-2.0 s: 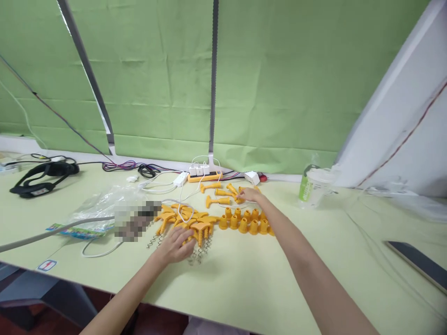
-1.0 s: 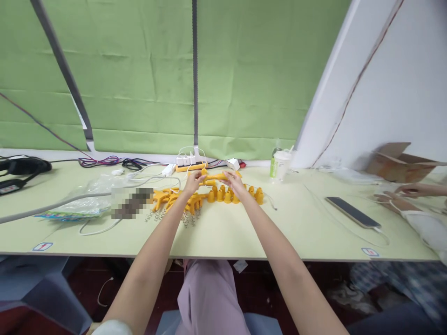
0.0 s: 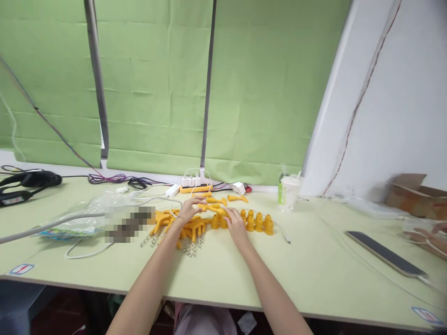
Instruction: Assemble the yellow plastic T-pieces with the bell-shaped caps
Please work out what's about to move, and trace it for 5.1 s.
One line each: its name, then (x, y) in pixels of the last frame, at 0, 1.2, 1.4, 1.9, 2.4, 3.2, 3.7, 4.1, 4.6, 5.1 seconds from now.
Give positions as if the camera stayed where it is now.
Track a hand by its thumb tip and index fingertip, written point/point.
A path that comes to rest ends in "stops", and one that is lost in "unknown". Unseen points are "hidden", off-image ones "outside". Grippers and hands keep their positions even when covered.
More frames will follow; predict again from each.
yellow T-handle corkscrew: (204, 207) (207, 210) (204, 207) (186, 193) (179, 201) hidden hidden hidden hidden hidden
yellow bell-shaped cap: (221, 212) (228, 215) (229, 214) (224, 216) (218, 222) (218, 232) stops
yellow T-handle corkscrew: (202, 207) (202, 207) (202, 207) (202, 207) (202, 207) (202, 207) (202, 207) (204, 194) (205, 204) (208, 201)
yellow bell-shaped cap: (216, 206) (216, 206) (216, 206) (216, 206) (216, 206) (216, 206) (215, 206) (213, 195) (221, 207) (223, 208)
left hand: (204, 207)/(205, 208) (208, 205)/(213, 201) (204, 207)/(210, 201) (183, 190)/(183, 192) (181, 195)/(182, 199) (184, 201)/(186, 202) (185, 197)/(188, 198) (195, 200)/(203, 193) (208, 197)/(213, 195) (207, 200)/(207, 207)
right hand: (229, 218)/(222, 209) (228, 216)/(225, 209) (226, 216)/(225, 209) (222, 218)/(221, 207) (216, 227)/(217, 220) (217, 215)/(214, 213) (213, 206)/(209, 207) (210, 198)/(210, 195) (221, 209)/(217, 203) (222, 210)/(221, 204)

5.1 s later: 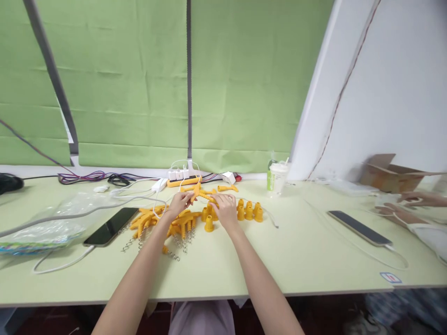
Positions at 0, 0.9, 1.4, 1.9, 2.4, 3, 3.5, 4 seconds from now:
yellow T-handle corkscrew: (196, 194) (172, 191) (168, 209) hidden hidden hidden hidden hidden
yellow bell-shaped cap: (212, 200) (218, 196) (218, 221) stops
yellow T-handle corkscrew: (234, 188) (234, 188) (234, 188) (234, 188) (234, 188) (235, 187) (212, 179) (198, 192)
yellow bell-shaped cap: (222, 188) (222, 188) (222, 188) (222, 188) (222, 188) (225, 185) (221, 176) (218, 194)
left hand: (195, 194)/(195, 200) (172, 182)/(171, 183) (175, 202)/(170, 204) (167, 203)/(165, 204) (167, 197)/(169, 198) (168, 195)/(170, 196) (179, 190)/(178, 182) (196, 192)/(201, 189)
right hand: (212, 202)/(210, 196) (217, 198)/(216, 198) (215, 218)/(217, 214) (213, 215)/(215, 211) (221, 191)/(219, 192) (216, 188)/(213, 186) (219, 180)/(219, 176) (219, 195)/(223, 192)

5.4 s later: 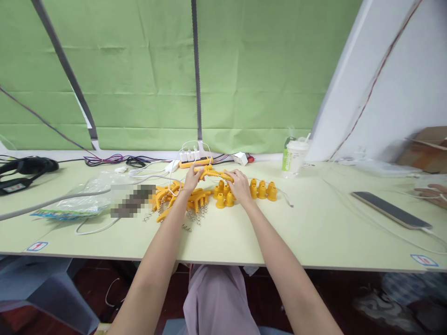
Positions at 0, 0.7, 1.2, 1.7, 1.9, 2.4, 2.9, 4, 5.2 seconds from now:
yellow T-handle corkscrew: (207, 171) (189, 170) (184, 186) hidden hidden hidden hidden hidden hidden
yellow bell-shaped cap: (228, 178) (241, 175) (241, 195) (240, 200) stops
yellow T-handle corkscrew: (225, 173) (225, 173) (225, 173) (225, 173) (225, 173) (225, 173) hidden (207, 163) (202, 170)
yellow bell-shaped cap: (212, 172) (212, 172) (212, 172) (212, 172) (212, 172) (212, 172) (212, 172) (224, 166) (223, 173)
left hand: (205, 168)/(204, 168) (188, 165)/(190, 168) (188, 177)/(189, 180) (205, 178)/(205, 179) (200, 182)/(199, 183) (200, 180)/(198, 182) (189, 174)/(193, 174) (207, 165)/(208, 165) (203, 163)/(204, 172)
right hand: (229, 179)/(223, 172) (239, 176)/(237, 172) (241, 192)/(240, 189) (234, 196)/(232, 189) (231, 195)/(230, 193) (227, 195)/(227, 191) (217, 172)/(210, 172) (221, 170)/(225, 168) (225, 174)/(217, 172)

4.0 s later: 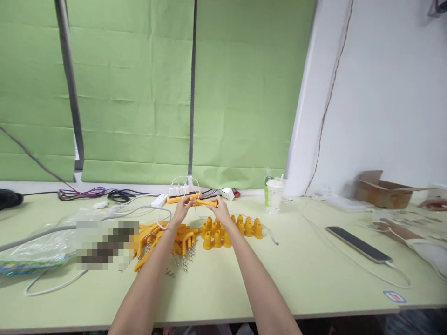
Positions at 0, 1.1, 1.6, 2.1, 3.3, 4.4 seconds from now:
yellow T-handle corkscrew: (195, 199) (190, 206) (178, 206) hidden hidden hidden
yellow bell-shaped cap: (212, 203) (211, 210) (225, 209) (234, 240) hidden (235, 241)
yellow T-handle corkscrew: (183, 206) (183, 206) (183, 206) (183, 206) (183, 206) (195, 207)
yellow bell-shaped cap: (195, 203) (195, 203) (195, 203) (195, 203) (195, 204) (218, 202)
left hand: (196, 201)/(196, 202) (191, 200)/(191, 209) (177, 198)/(179, 202) unknown
right hand: (209, 207)/(212, 205) (212, 211)/(205, 209) (222, 209)/(219, 205) (236, 238)/(235, 234) (196, 204)/(196, 203) (220, 204)/(217, 200)

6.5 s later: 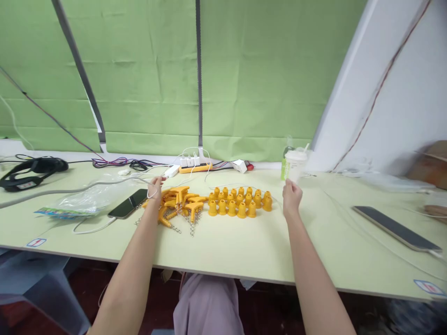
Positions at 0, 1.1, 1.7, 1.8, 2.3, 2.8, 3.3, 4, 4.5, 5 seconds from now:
yellow T-handle corkscrew: hidden (181, 191) (176, 182) (176, 177) (194, 173) (202, 176) (208, 175) (205, 176) stops
yellow bell-shaped cap: (267, 203) (267, 203) (263, 200) (266, 198) (243, 171) (235, 177) (229, 180) (228, 179) (224, 177) (227, 181)
left hand: (162, 175)/(165, 178) (185, 186)/(182, 187) (182, 177)/(180, 178) (176, 170)/(175, 173) (195, 167)/(193, 170) (200, 171)/(198, 173) (208, 173)/(207, 173) (209, 178)/(205, 178) stops
right hand: (287, 179)/(285, 188) (275, 185)/(273, 192) (252, 206)/(252, 202) (255, 200)/(255, 197) (247, 163)/(253, 159) (227, 178)/(231, 176) (223, 180)/(224, 177) (224, 180)/(228, 178) (223, 183)/(225, 170) (230, 176)/(230, 184)

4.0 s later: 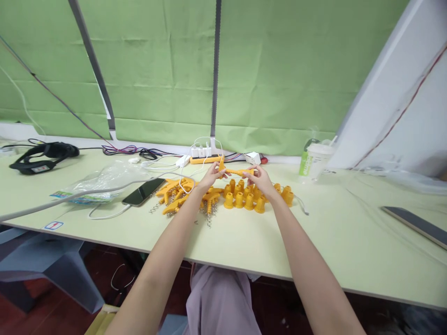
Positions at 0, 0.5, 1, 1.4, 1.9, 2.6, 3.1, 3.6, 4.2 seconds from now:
yellow bell-shaped cap: (247, 172) (243, 169) (245, 174) (242, 173) (242, 169) (242, 170) (241, 172) (244, 172) (238, 169)
left hand: (228, 169)/(222, 169) (224, 168)/(219, 168) (226, 168)/(220, 168) (226, 169)/(219, 168) (224, 167)/(218, 166) (223, 167)/(218, 166) (223, 168)/(217, 166) (227, 165)/(221, 162) (221, 164)/(216, 162)
right hand: (244, 173)/(248, 171) (243, 176)/(244, 162) (251, 168)/(249, 178) (247, 170)/(247, 176) (248, 170)/(246, 165) (245, 176)/(246, 166) (243, 176)/(245, 170) (250, 164)/(245, 182) (239, 175)/(240, 165)

